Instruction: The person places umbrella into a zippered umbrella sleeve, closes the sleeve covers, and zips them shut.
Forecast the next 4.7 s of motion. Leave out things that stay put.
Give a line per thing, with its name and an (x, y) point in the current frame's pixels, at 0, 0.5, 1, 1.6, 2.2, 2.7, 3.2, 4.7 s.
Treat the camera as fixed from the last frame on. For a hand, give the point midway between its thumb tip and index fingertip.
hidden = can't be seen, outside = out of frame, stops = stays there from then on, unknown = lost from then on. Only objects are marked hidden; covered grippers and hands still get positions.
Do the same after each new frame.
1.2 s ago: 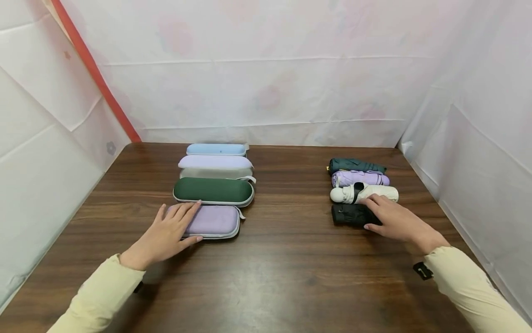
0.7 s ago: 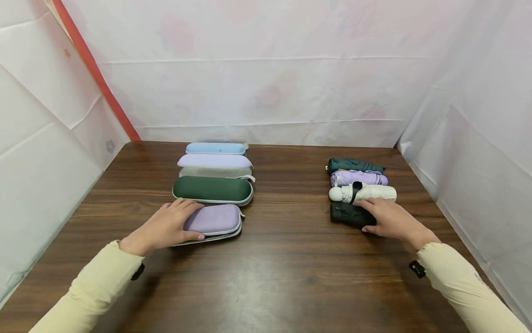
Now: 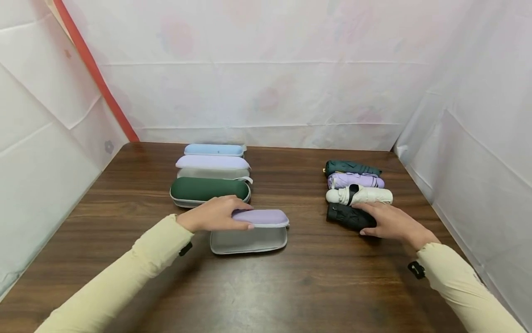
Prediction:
purple zippered umbrella case: (250, 231) (277, 227) (278, 225) (278, 224) (282, 222) (283, 223) (282, 224) (282, 229)
black folded umbrella: (356, 218) (355, 219) (351, 223) (326, 228) (283, 232) (281, 231) (282, 231) hidden
left hand: (247, 220) (275, 212) (276, 211) (275, 210) (277, 210) (280, 211) (281, 211) (258, 210)
right hand: (350, 220) (350, 220) (345, 223) (323, 231) (281, 231) (276, 232) (311, 213) (293, 237)

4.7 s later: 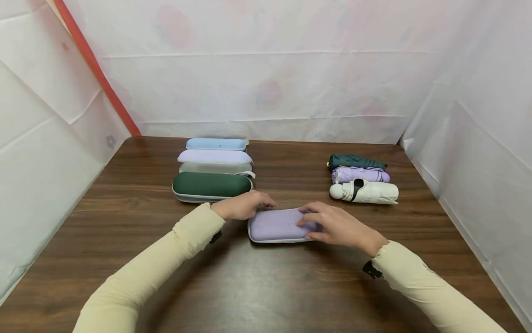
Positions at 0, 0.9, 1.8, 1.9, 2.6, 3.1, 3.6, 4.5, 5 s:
purple zippered umbrella case: (285, 226) (285, 227) (292, 223) (293, 223) (296, 225) (295, 226) (293, 227) (287, 226) (290, 223)
left hand: (260, 206) (256, 207) (241, 221) (243, 221) (252, 219) (254, 215) (258, 218) (254, 224) (243, 226)
right hand: (296, 233) (289, 232) (294, 229) (293, 229) (287, 218) (280, 223) (283, 221) (286, 223) (289, 218)

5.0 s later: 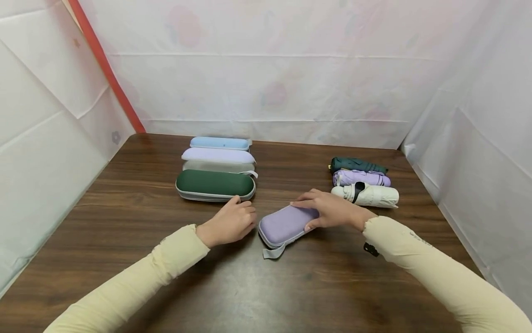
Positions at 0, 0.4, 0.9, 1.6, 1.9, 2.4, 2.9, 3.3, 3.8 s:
purple zippered umbrella case: (291, 223) (293, 223) (295, 221) (295, 222) (297, 222) (296, 221) (297, 221) (297, 215) (296, 193)
left hand: (245, 224) (245, 228) (251, 234) (261, 239) (256, 232) (261, 221) unknown
right hand: (290, 218) (292, 221) (292, 221) (292, 221) (303, 220) (313, 220) (314, 220) (314, 214) (312, 194)

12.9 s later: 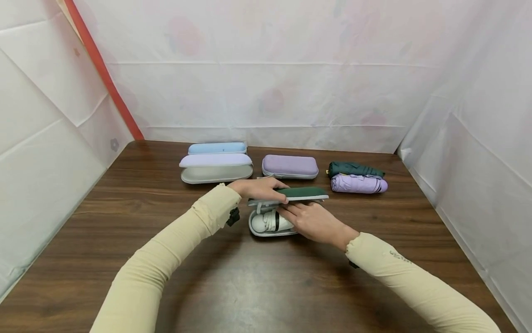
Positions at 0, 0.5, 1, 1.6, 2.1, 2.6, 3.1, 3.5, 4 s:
left hand: (284, 196) (284, 196) (285, 200) (285, 211) (285, 214) (285, 219) (267, 199) (262, 205) (258, 206)
right hand: (277, 219) (275, 221) (295, 220) (305, 216) (301, 213) (298, 220) (290, 219) (288, 218) (280, 216)

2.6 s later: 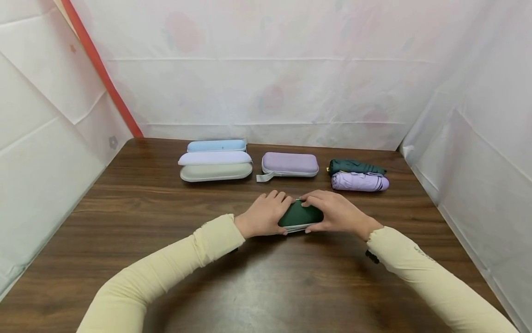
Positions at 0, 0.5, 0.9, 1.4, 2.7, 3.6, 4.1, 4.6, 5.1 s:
left hand: (284, 218) (266, 198) (262, 204) (257, 204) (235, 213) (243, 217) (252, 217) stops
right hand: (297, 219) (289, 218) (287, 217) (280, 215) (281, 211) (278, 208) (276, 208) stops

